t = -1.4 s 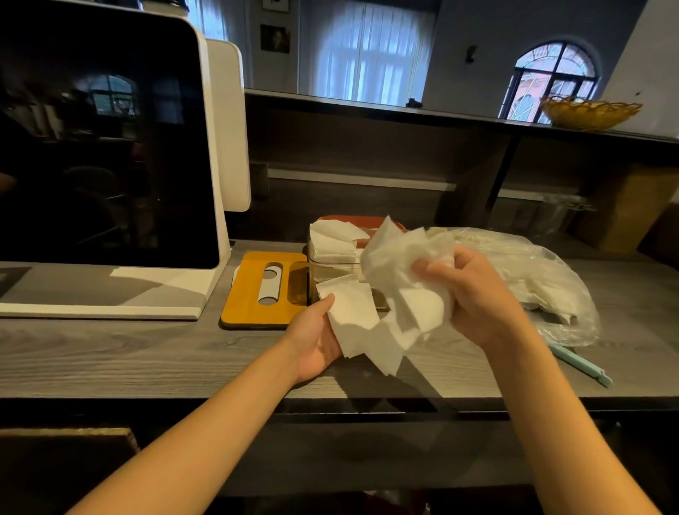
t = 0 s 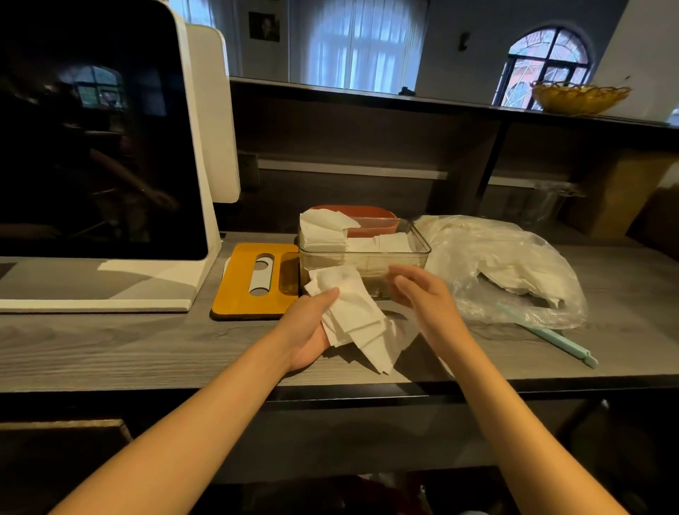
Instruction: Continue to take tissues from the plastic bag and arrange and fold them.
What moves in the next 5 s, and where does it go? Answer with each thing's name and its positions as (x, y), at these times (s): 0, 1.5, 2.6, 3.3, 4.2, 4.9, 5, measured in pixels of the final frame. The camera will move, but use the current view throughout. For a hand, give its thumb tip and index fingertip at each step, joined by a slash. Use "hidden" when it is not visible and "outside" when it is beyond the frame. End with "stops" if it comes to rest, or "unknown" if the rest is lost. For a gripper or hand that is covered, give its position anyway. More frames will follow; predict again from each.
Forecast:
stack of white tissues: (352, 313) (353, 311) (378, 306) (377, 320) (377, 330) (380, 316) (374, 314)
left hand: (340, 292)/(350, 284) (321, 267)/(357, 272) (358, 304)/(360, 283) (348, 276)/(358, 278) (352, 285)/(362, 292) (379, 314)/(373, 276) (364, 306)/(355, 272)
right hand: (396, 279)/(386, 267) (355, 287)/(347, 249) (389, 313)/(388, 292) (397, 286)/(397, 284) (394, 291)/(389, 287) (418, 275)/(400, 308) (402, 277)/(386, 296)

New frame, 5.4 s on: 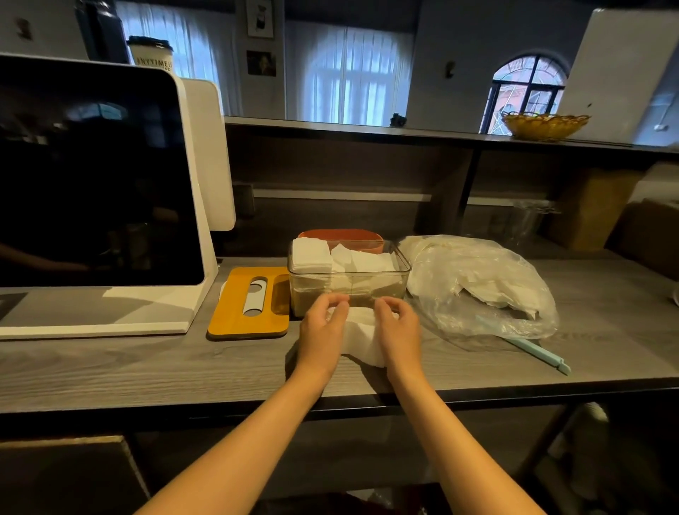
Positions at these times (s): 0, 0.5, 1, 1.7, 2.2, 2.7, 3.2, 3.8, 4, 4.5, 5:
stack of white tissues: (361, 334) (356, 349) (366, 280) (304, 225) (318, 229) (347, 235) (358, 251) (349, 223) (358, 236) (347, 257) (349, 264)
single white tissue: (349, 259) (349, 259) (349, 259) (349, 259) (361, 251) (370, 197) (363, 233) hidden hidden hidden hidden
left hand: (343, 299)/(348, 293) (334, 295)/(342, 317) (365, 278)/(360, 267) (303, 215)/(297, 216) (315, 217)/(311, 218) (323, 200)/(358, 220) (369, 240)/(368, 234) (337, 202)/(350, 215) (319, 207)/(316, 218) (315, 219)/(307, 229) (312, 217)/(306, 229)
right hand: (378, 300)/(376, 297) (356, 323)/(361, 301) (382, 256)/(385, 245) (368, 240)/(363, 232) (361, 231)/(359, 232) (355, 176)/(350, 172) (356, 207)/(351, 204) (356, 219)/(357, 221) (362, 231)/(368, 233) (346, 262)/(352, 257) (355, 225)/(364, 233)

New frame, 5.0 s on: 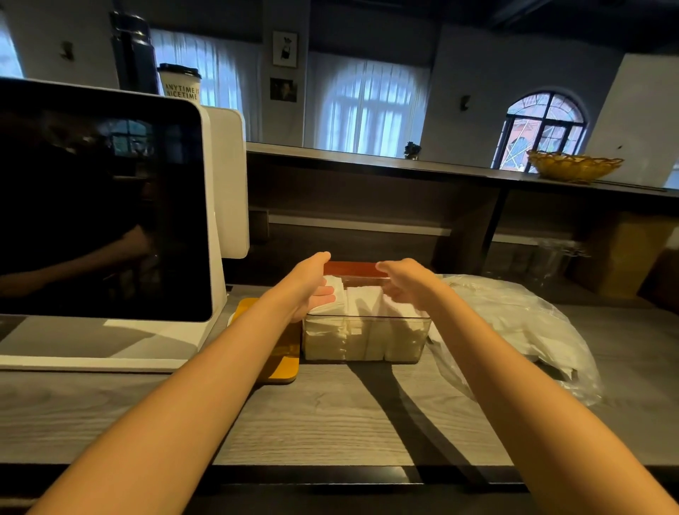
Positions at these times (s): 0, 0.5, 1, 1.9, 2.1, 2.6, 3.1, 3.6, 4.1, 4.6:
bunch of white tissues: hidden hidden hidden hidden hidden (502, 310) (502, 276) (459, 305) (465, 316) (479, 307)
left hand: (329, 254)/(322, 264) (350, 220)/(355, 224) (493, 292)/(504, 294) (443, 308)/(456, 324) (445, 304)/(459, 319) (446, 303)/(461, 314) (453, 291)/(453, 284) (468, 303)/(458, 305) (469, 314)/(454, 306) (446, 307)/(456, 307)
right hand: (374, 263)/(382, 272) (414, 226)/(391, 237) (546, 302)/(516, 311) (488, 297)/(482, 311) (465, 297)/(463, 307) (487, 291)/(495, 320) (526, 244)/(507, 259) (477, 292)/(468, 304) (485, 290)/(479, 305) (524, 255)/(521, 275)

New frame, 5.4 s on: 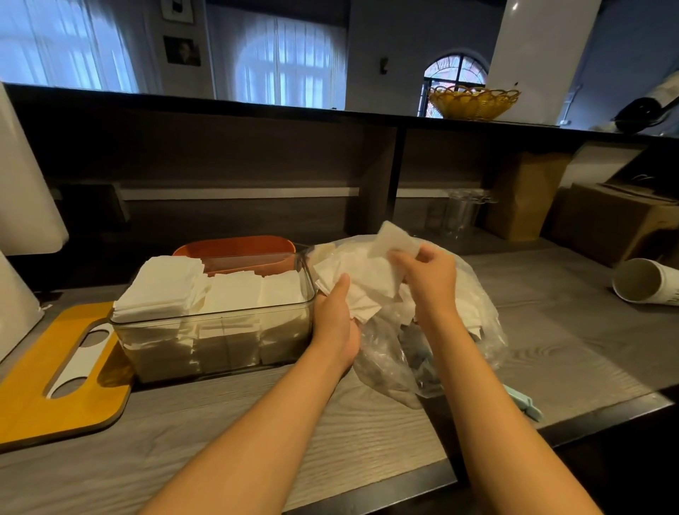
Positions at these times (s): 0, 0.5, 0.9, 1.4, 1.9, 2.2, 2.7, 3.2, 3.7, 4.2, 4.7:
bunch of white tissues: (363, 274) (355, 269) (353, 264) (363, 276) (366, 269) (359, 266) (362, 281) (387, 235) (363, 286) (380, 289) (370, 273)
left hand: (350, 276)/(347, 269) (357, 274)/(349, 269) (345, 265)/(350, 261) (337, 267)/(357, 263) (331, 259)/(357, 259) (356, 276)/(355, 265) (357, 279)/(344, 281) (330, 264)/(356, 269) (361, 272)/(370, 273) (365, 270)/(387, 272) (357, 275)/(359, 263)
right hand: (391, 252)/(393, 249) (366, 266)/(369, 278) (359, 263)/(364, 278) (372, 262)/(379, 256) (394, 270)/(387, 264) (380, 263)/(383, 259) (367, 261)/(385, 262) (384, 248)/(393, 235) (375, 250)/(373, 241) (386, 251)/(385, 243) (425, 202)/(415, 205)

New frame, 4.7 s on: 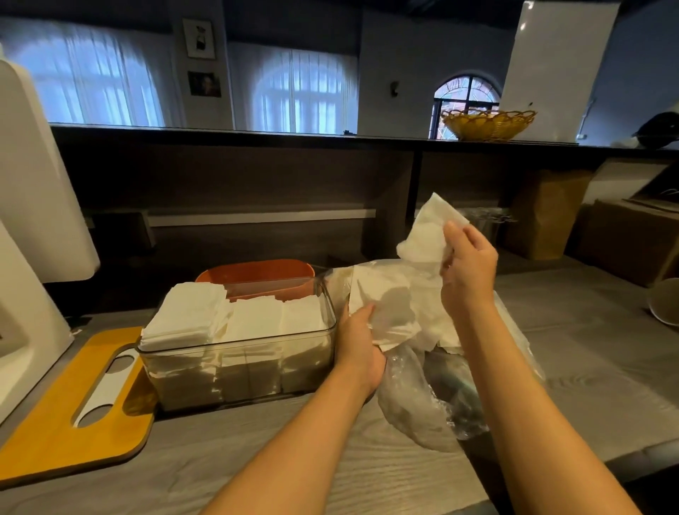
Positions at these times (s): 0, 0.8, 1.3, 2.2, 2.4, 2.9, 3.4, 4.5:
bunch of white tissues: (390, 297) (382, 303) (392, 296) (367, 290) (375, 293) (372, 290) (378, 294) (390, 295)
left hand: (377, 299)/(379, 287) (356, 287)/(381, 279) (353, 287)/(383, 282) (374, 295)/(347, 284) (361, 293)/(357, 279) (367, 284)/(377, 282) (375, 293)/(365, 282) (354, 286)/(386, 281)
right hand: (446, 225)/(435, 228) (387, 275)/(381, 276) (414, 247)/(422, 231) (382, 280)/(384, 284) (393, 276)/(390, 286) (388, 274)/(382, 275) (394, 273)/(390, 263) (407, 254)/(407, 243)

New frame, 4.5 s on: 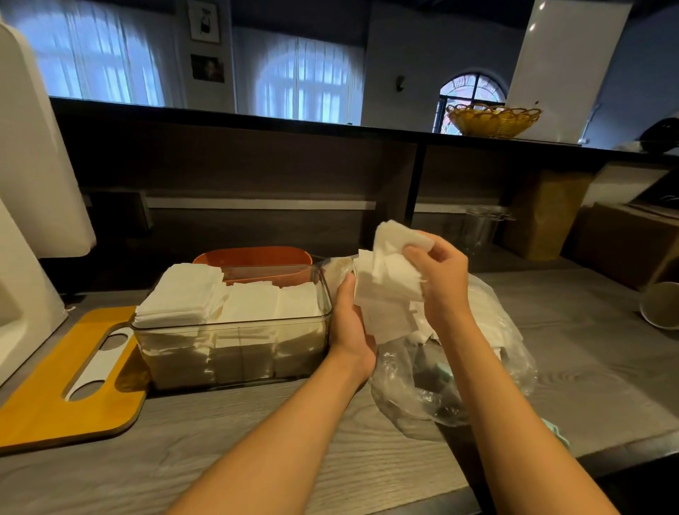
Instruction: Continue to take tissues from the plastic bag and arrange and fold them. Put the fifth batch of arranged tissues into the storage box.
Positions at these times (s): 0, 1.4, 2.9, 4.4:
bunch of white tissues: (387, 286) (389, 290) (384, 284) (258, 402)
left hand: (352, 275)/(384, 271) (373, 283)/(385, 272) (381, 287)/(381, 274) (225, 349)/(238, 346)
right hand: (407, 246)/(407, 234) (392, 256)/(389, 252) (394, 263)/(409, 245) (265, 353)/(279, 337)

